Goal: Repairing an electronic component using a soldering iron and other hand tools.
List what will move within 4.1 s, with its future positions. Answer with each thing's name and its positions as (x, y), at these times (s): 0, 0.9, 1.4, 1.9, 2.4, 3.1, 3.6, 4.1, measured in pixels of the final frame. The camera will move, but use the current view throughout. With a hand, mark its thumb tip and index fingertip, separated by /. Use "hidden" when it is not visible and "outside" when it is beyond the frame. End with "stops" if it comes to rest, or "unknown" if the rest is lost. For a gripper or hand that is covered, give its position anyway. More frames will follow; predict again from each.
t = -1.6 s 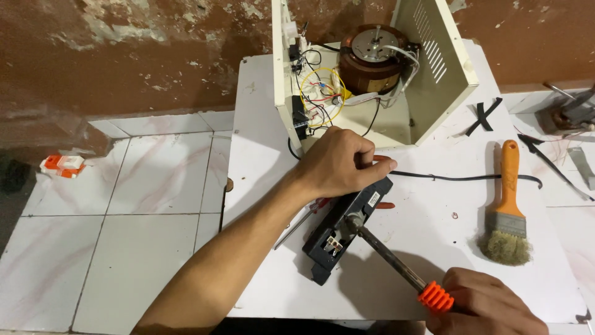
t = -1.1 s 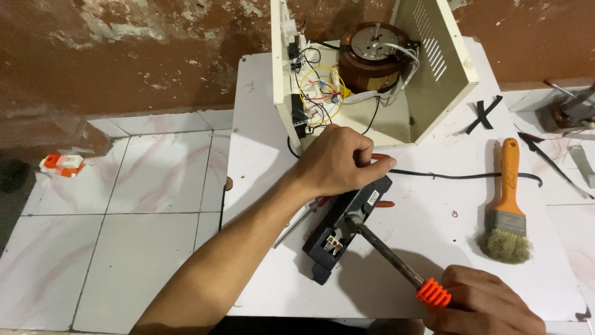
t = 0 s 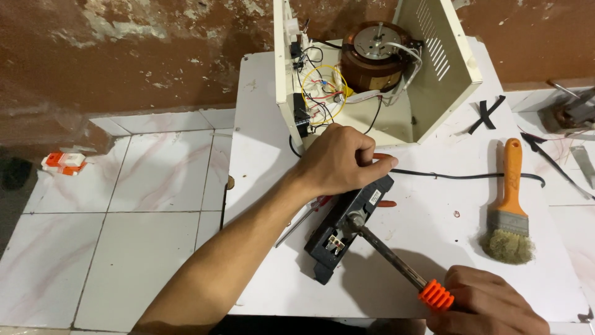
left hand: (392, 162)/(350, 171) (391, 163)/(350, 170) (390, 163)/(349, 170) (390, 162)/(349, 169) (390, 161)/(350, 169) (393, 157)/(367, 172) (395, 151)/(362, 170) (395, 152)/(362, 165)

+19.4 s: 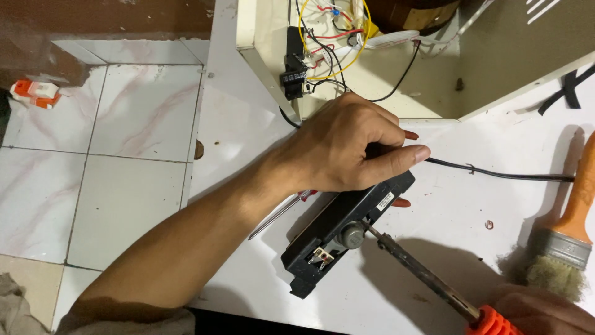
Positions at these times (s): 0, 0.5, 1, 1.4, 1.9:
soldering iron with orange handle: hidden hidden (475, 302) (510, 277) (560, 280)
left hand: (425, 152)/(360, 154) (425, 153)/(360, 154) (426, 158)/(363, 163) (427, 158)/(378, 170) (429, 168)/(365, 170)

